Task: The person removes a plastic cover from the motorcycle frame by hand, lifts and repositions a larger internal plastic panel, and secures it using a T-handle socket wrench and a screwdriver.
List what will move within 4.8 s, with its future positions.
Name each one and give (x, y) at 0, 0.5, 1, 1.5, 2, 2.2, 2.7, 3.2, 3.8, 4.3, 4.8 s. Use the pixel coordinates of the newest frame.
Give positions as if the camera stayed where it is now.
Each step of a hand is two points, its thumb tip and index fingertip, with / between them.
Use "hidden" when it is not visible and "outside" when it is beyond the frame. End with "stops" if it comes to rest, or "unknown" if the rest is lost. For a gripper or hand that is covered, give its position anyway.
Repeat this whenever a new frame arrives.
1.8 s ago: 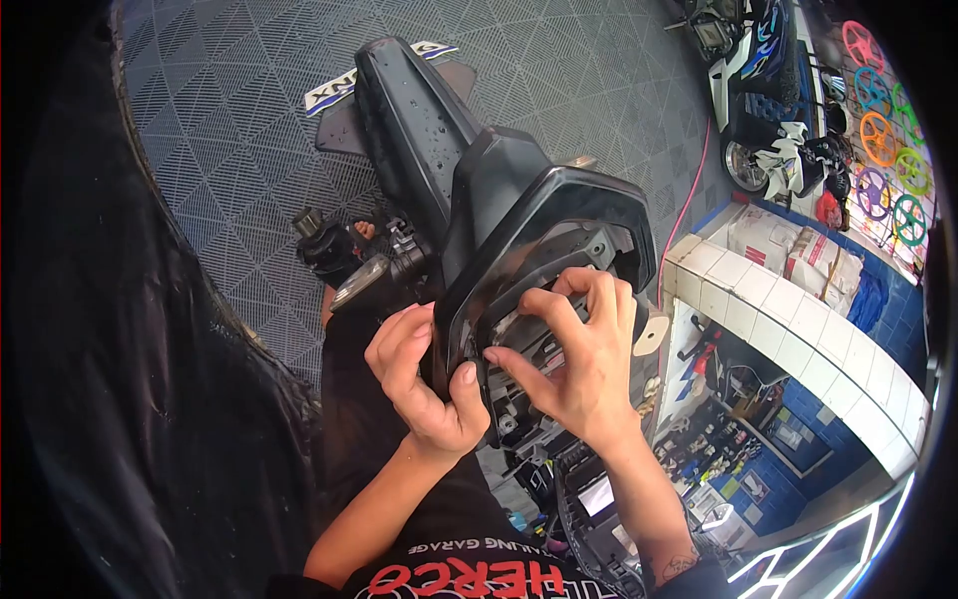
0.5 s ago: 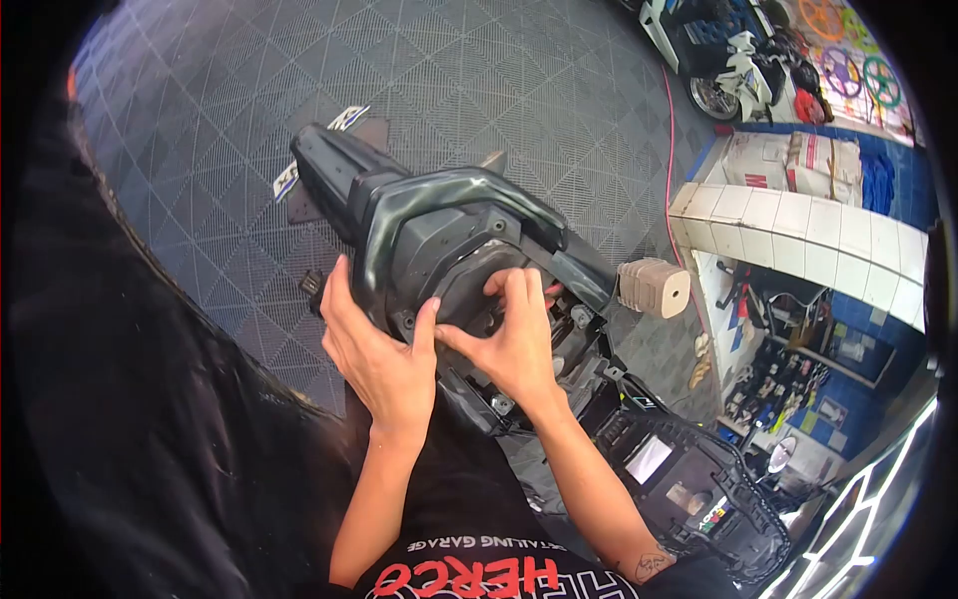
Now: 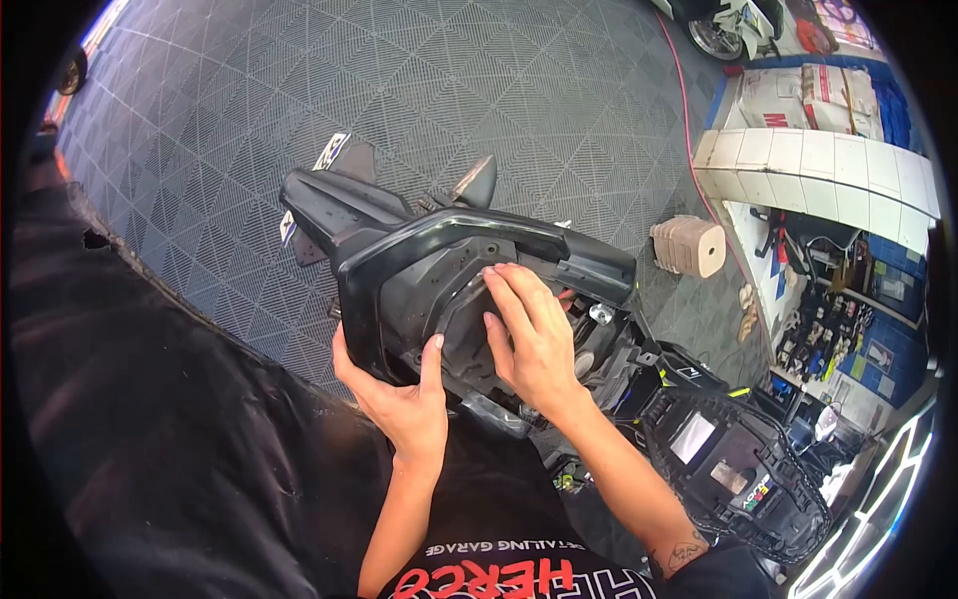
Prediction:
left hand: (436, 340)/(340, 323) (434, 352)/(339, 327) (433, 355)/(343, 325) (437, 351)/(344, 327) (442, 356)/(355, 324) (440, 360)/(352, 328) (475, 374)/(478, 338) (477, 329)/(471, 284) (486, 329)/(469, 290) (486, 353)/(473, 292) (480, 320)/(475, 285)
right hand: (492, 317)/(489, 273) (498, 321)/(490, 270) (502, 284)/(522, 285) (487, 268)/(500, 307) (494, 272)/(496, 318) (494, 282)/(502, 320) (508, 323)/(529, 288) (503, 297)/(506, 271) (504, 302)/(500, 276) (513, 300)/(507, 266) (499, 328)/(494, 282)

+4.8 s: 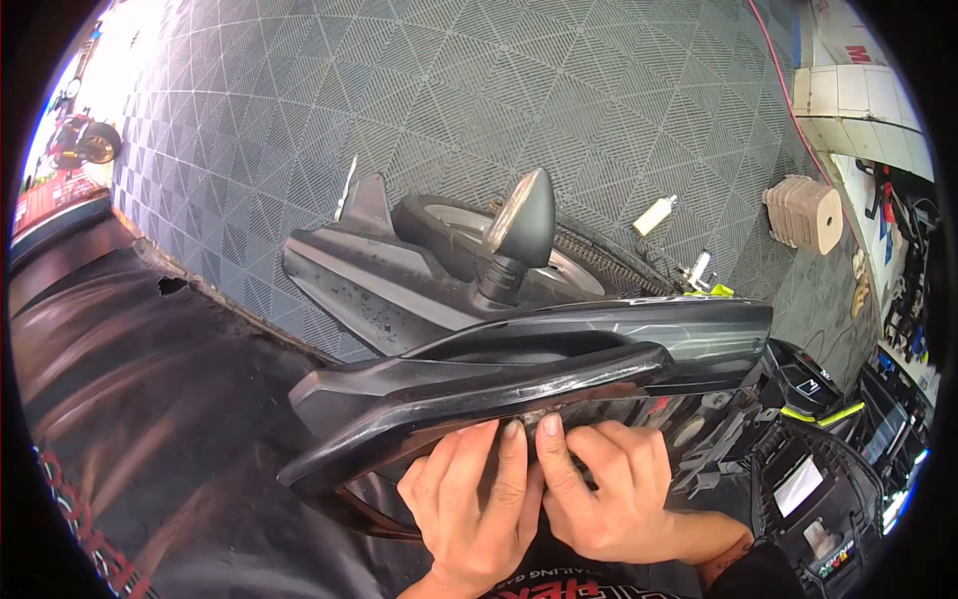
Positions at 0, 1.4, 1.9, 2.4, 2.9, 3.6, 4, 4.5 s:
left hand: (526, 462)/(511, 428) (528, 431)/(486, 430) (522, 423)/(479, 426) (522, 400)/(491, 406) (528, 423)/(486, 415) (476, 467)/(449, 460) (484, 460)/(455, 425) (486, 476)/(452, 480)
right hand: (554, 471)/(543, 422) (546, 421)/(533, 455) (548, 413)/(547, 438) (541, 387)/(539, 419) (546, 406)/(543, 438) (478, 491)/(528, 482) (479, 490)/(535, 469) (513, 486)/(531, 458)

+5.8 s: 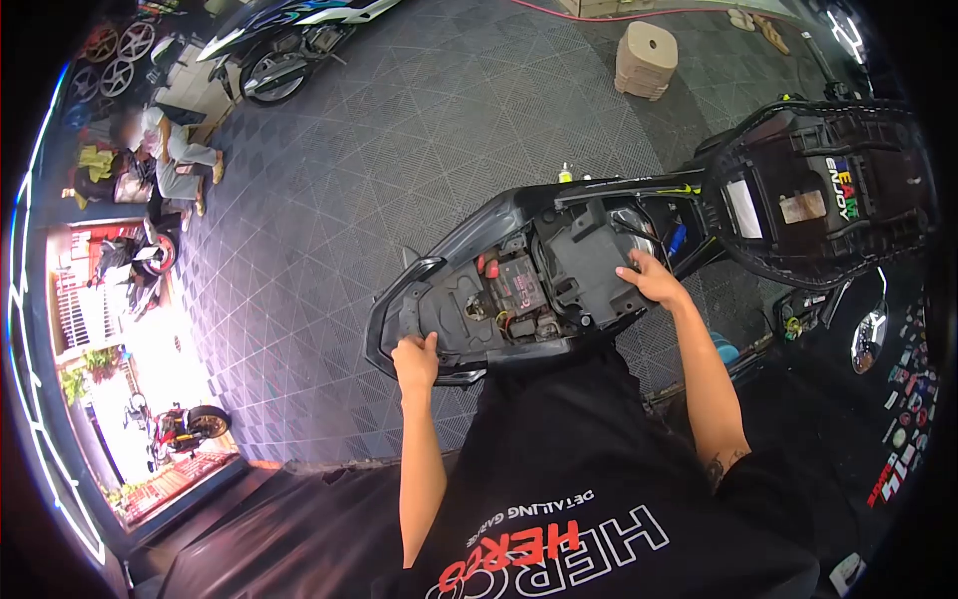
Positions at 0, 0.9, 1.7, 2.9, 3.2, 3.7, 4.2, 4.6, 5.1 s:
dark grey Yamaha plastic panel: (590, 267) (522, 291) (527, 292) (524, 286) (513, 292) (528, 291) (534, 284) (532, 288) (528, 289)
left hand: (431, 333)/(425, 347) (497, 327)/(470, 305) (483, 312)/(467, 297) (483, 327)/(475, 317) (474, 328)/(462, 316) (488, 329)/(480, 318) (484, 330)/(478, 322) stops
right hand: (617, 267)/(624, 258) (548, 277)/(551, 277) (555, 291)/(557, 273) (549, 281)/(553, 271) (541, 288)/(546, 279) (557, 283)/(559, 282) (566, 276)/(568, 275) (561, 283)/(559, 278) (558, 286)/(561, 276)

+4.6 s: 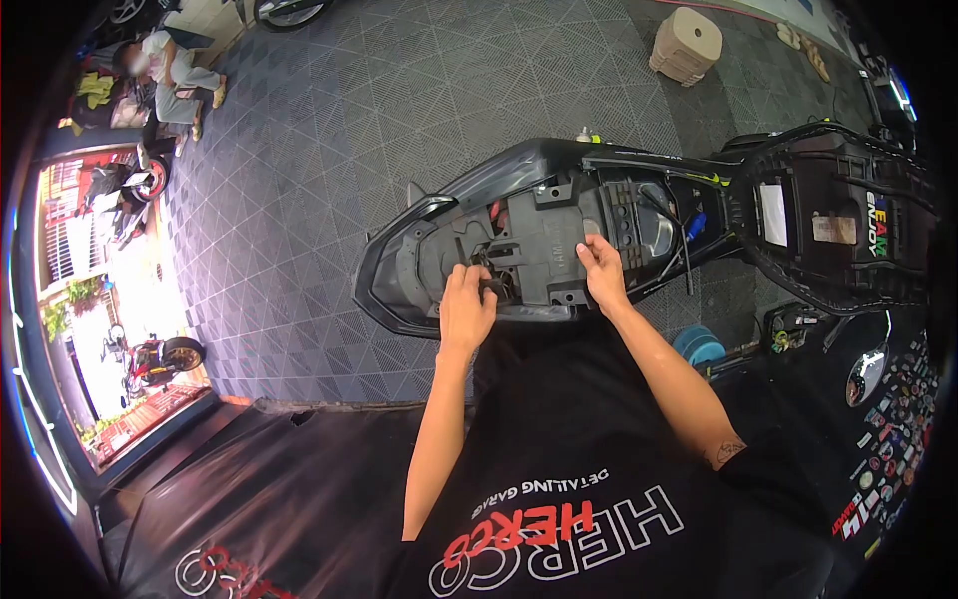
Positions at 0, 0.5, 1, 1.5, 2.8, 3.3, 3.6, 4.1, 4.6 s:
left hand: (486, 290)/(483, 278) (486, 292)/(484, 280) (485, 293)/(485, 279) (483, 294)/(484, 279) (469, 234)/(490, 219) (473, 233)/(487, 220) (480, 233)/(475, 224) (488, 230)/(477, 236) (488, 230)/(484, 237)

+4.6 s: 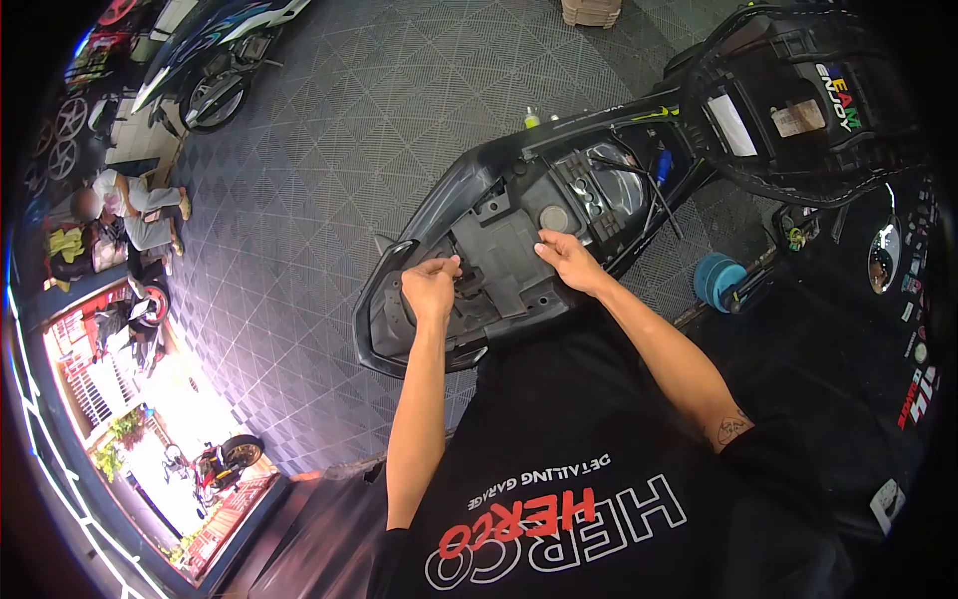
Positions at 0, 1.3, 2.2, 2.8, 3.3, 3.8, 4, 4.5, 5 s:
left hand: (454, 257)/(453, 264) (455, 256)/(460, 271) (458, 265)/(454, 260) (457, 263)/(454, 254) (461, 267)/(452, 220) (473, 256)/(459, 227) (475, 255)/(461, 228) (492, 230)/(480, 210) (541, 270)/(532, 255)
right hand: (535, 248)/(537, 250) (518, 230)/(524, 261) (514, 234)/(529, 263) (514, 236)/(517, 263) (517, 240)/(520, 256) (524, 244)/(539, 269) (518, 238)/(523, 251) (516, 242)/(516, 248) (519, 249)/(520, 254)

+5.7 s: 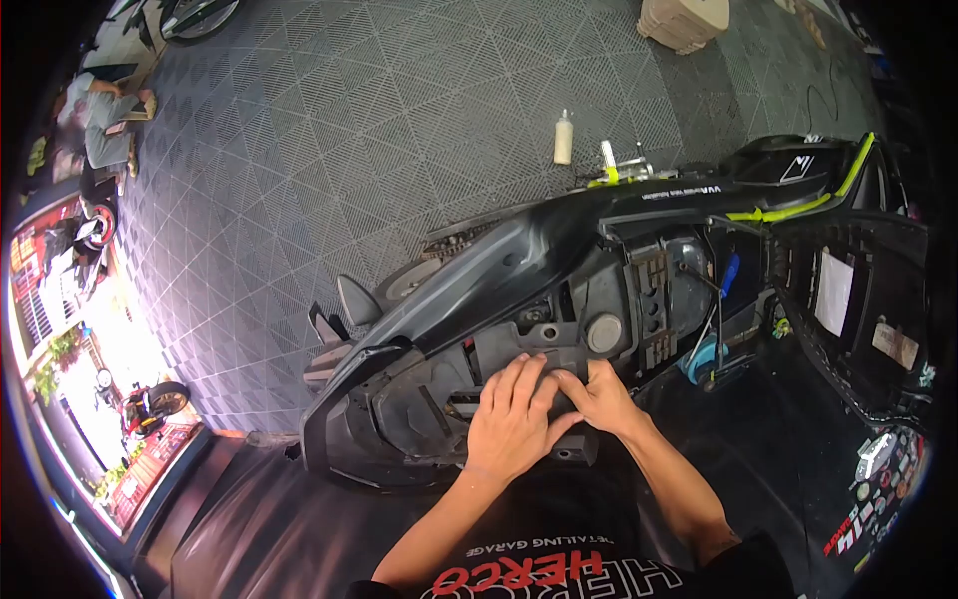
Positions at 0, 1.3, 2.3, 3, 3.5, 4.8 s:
dark grey Yamaha plastic panel: (536, 377) (546, 403) (536, 381) (542, 376) (534, 371) (550, 373)
left hand: (577, 415)/(555, 373) (512, 451)/(500, 453) (515, 453)/(496, 451) (481, 443)/(478, 423) (482, 444)/(473, 426) (498, 438)/(475, 417)
right hand: (554, 377)/(545, 371) (572, 367)/(556, 364) (572, 350)/(583, 374) (584, 363)/(572, 372) (575, 349)/(569, 371) (592, 355)/(582, 345)

